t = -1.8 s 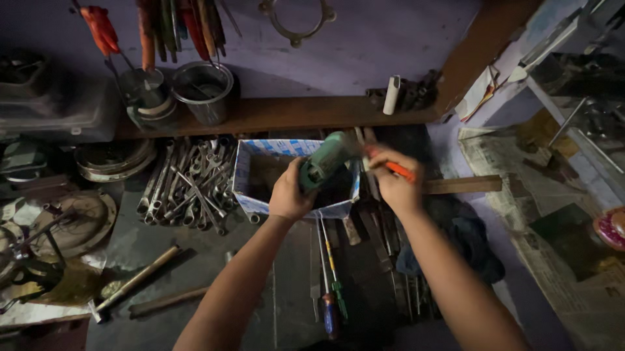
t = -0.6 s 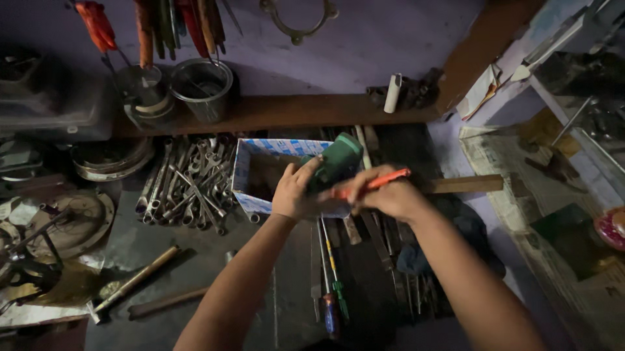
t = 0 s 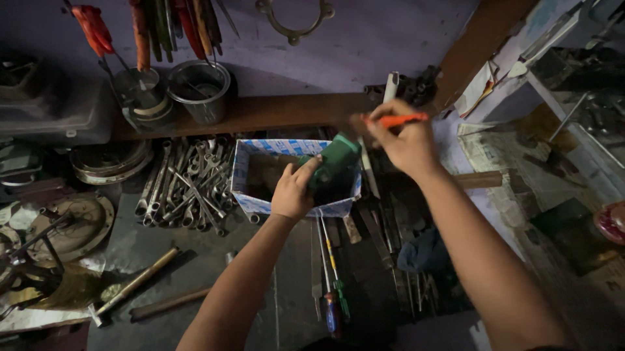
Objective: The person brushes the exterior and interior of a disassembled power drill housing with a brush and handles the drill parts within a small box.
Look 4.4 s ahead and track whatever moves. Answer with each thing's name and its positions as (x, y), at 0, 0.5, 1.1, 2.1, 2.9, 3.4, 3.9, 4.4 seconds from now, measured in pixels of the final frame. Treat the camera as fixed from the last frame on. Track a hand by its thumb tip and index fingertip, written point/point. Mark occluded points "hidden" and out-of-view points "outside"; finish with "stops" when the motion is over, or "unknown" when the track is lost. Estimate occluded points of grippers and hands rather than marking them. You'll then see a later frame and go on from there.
green drill motor housing: (333, 162) (333, 161) (330, 165) (313, 173) (313, 173) (312, 172) (310, 168) (309, 167)
orange-handled paintbrush: (383, 121) (379, 110) (393, 141) (367, 158) (362, 168) (362, 159) (374, 153) (375, 146)
left hand: (309, 191)/(319, 159) (308, 193)/(322, 165) (313, 191)/(316, 164) (319, 183)/(302, 154) (321, 186)/(304, 154) (319, 187)/(305, 156) (318, 181)/(302, 153) (317, 181)/(301, 154)
right hand: (367, 130)/(369, 122) (372, 113)/(381, 98) (377, 140)/(380, 136) (357, 164)/(360, 160) (351, 171)/(356, 167) (349, 166)/(354, 162) (358, 157)/(362, 154) (365, 152)/(369, 149)

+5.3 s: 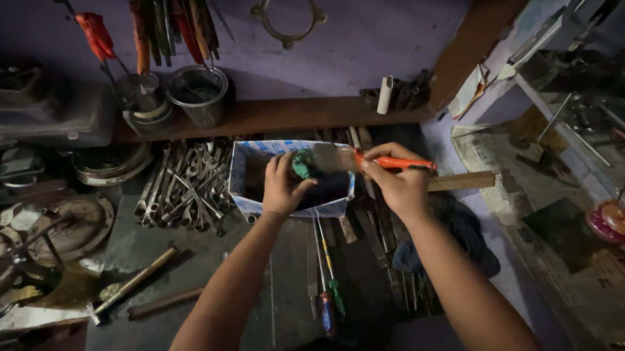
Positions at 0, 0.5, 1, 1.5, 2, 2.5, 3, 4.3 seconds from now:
green drill motor housing: (305, 166) (291, 161) (303, 166) (296, 158) (300, 165) (298, 163) (295, 161) (293, 159)
orange-handled paintbrush: (373, 161) (376, 160) (349, 158) (358, 141) (322, 147) (315, 150) (310, 142) (313, 149)
right hand: (363, 163)/(366, 158) (371, 164)/(376, 158) (342, 161)/(353, 145) (354, 147)/(365, 138) (313, 150)/(323, 141) (305, 153)/(313, 145) (302, 151)/(308, 142) (303, 160)/(305, 147)

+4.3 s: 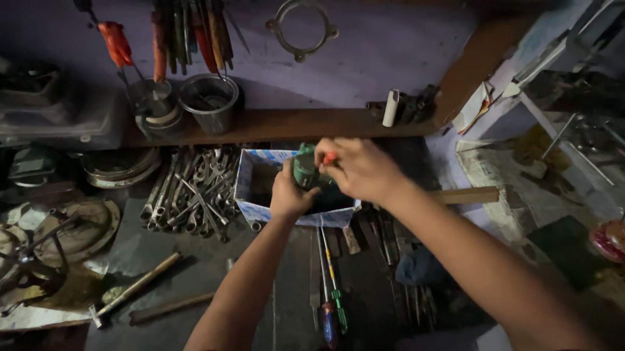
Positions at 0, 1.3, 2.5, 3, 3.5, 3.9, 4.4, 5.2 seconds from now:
green drill motor housing: (305, 168) (303, 170) (297, 186) (293, 186) (295, 177) (300, 177) (283, 167) (276, 170)
orange-handled paintbrush: (327, 159) (334, 157) (324, 193) (364, 184) (337, 197) (354, 195) (432, 177) (357, 191)
left hand: (320, 190)/(299, 159) (318, 190)/(295, 159) (281, 167)/(298, 171) (275, 168)/(296, 166) (280, 167)/(292, 166) (286, 167)/(303, 165) (282, 160)/(261, 150) (272, 164)/(255, 152)
right hand: (317, 169)/(319, 157) (334, 162)/(343, 155) (319, 199)/(319, 193) (365, 183)/(367, 179) (331, 202)/(333, 198) (368, 190)/(369, 186) (434, 186)/(442, 182) (356, 190)/(358, 186)

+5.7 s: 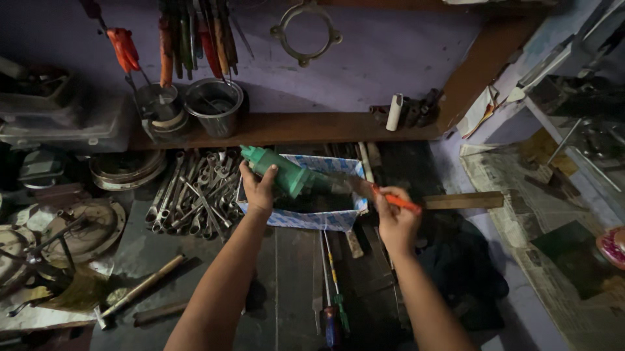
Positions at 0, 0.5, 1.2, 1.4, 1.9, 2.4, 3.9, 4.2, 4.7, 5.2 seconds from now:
green drill motor housing: (277, 171) (279, 173) (303, 177) (299, 176) (294, 177) (310, 179) (289, 171) (289, 172) (315, 181) (314, 182)
orange-handled paintbrush: (381, 194) (433, 193) (397, 197) (367, 196) (343, 195) (361, 200) (358, 198) (349, 205) (347, 204) (351, 216)
left hand: (273, 166)/(254, 156) (275, 169)/(256, 155) (278, 163)/(298, 162) (277, 162)/(296, 160) (294, 170)/(275, 169) (314, 178)/(282, 162) (286, 171)/(264, 164) (289, 173)/(285, 164) (314, 191)/(317, 174) (312, 187)/(318, 177)
right hand: (383, 193)/(387, 191) (427, 190)/(431, 188) (406, 206)/(417, 202) (372, 207)/(383, 198) (346, 205)/(350, 202) (362, 191)/(367, 198) (368, 204)/(375, 208) (359, 205)/(368, 211) (356, 202)/(353, 202) (337, 204)/(346, 202)

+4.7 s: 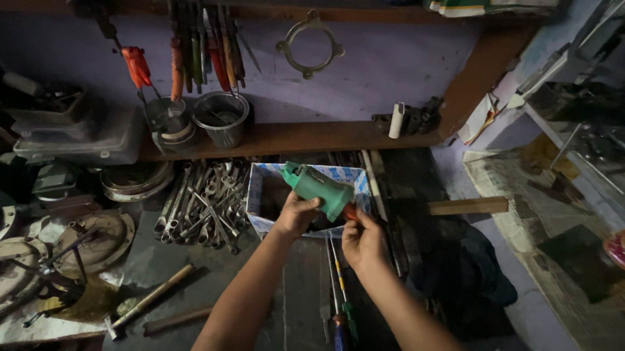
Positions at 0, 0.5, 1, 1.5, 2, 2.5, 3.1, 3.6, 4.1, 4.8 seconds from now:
green drill motor housing: (319, 190) (316, 189) (298, 184) (307, 193) (300, 191) (302, 191) (320, 178) (305, 177) (297, 184) (332, 194)
orange-handled paintbrush: (351, 213) (356, 224) (372, 204) (427, 203) (365, 193) (364, 187) (350, 190) (369, 177) (352, 189) (364, 191)
left hand: (319, 200)/(322, 184) (317, 196)/(322, 186) (305, 193)/(305, 179) (319, 202)/(315, 180) (316, 198)/(306, 173) (311, 196)/(305, 176) (313, 190)/(310, 164) (310, 193)/(299, 168) (314, 197)/(289, 174) (324, 216)/(318, 180)
right hand: (360, 211)/(357, 211) (342, 212)/(350, 210) (402, 212)/(392, 210) (460, 209)/(465, 206) (371, 185)/(381, 182) (370, 176)/(381, 174) (344, 184)/(352, 181) (378, 163)/(386, 159) (349, 193)/(349, 186) (366, 195)/(365, 190)

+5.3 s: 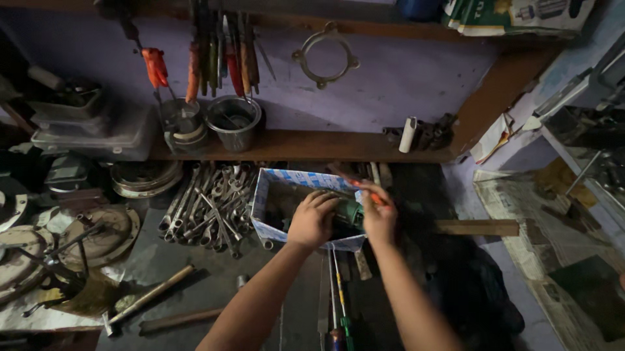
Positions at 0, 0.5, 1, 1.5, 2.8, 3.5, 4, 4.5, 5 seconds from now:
orange-handled paintbrush: (361, 186) (352, 184) (354, 184) (356, 183) (356, 188) (375, 184) (359, 195) (331, 210) (326, 216)
green drill handle cover: (324, 187) (324, 187) (320, 183) (336, 189) (337, 171) (334, 195) (336, 197) (335, 191) (308, 186)
left hand: (332, 214)/(338, 199) (299, 192)/(295, 188) (309, 188)/(320, 186) (320, 205)/(319, 191) (287, 190)/(285, 186) (301, 196)/(298, 193) (300, 197)/(297, 194) (297, 194)/(294, 191) (296, 195)/(292, 191)
right hand: (364, 192)/(362, 188) (347, 199)/(347, 194) (350, 198)/(350, 194) (352, 199)/(351, 193) (352, 203)/(350, 196) (373, 191)/(375, 186) (366, 200)/(369, 188) (336, 216)/(335, 208) (332, 224)/(330, 219)

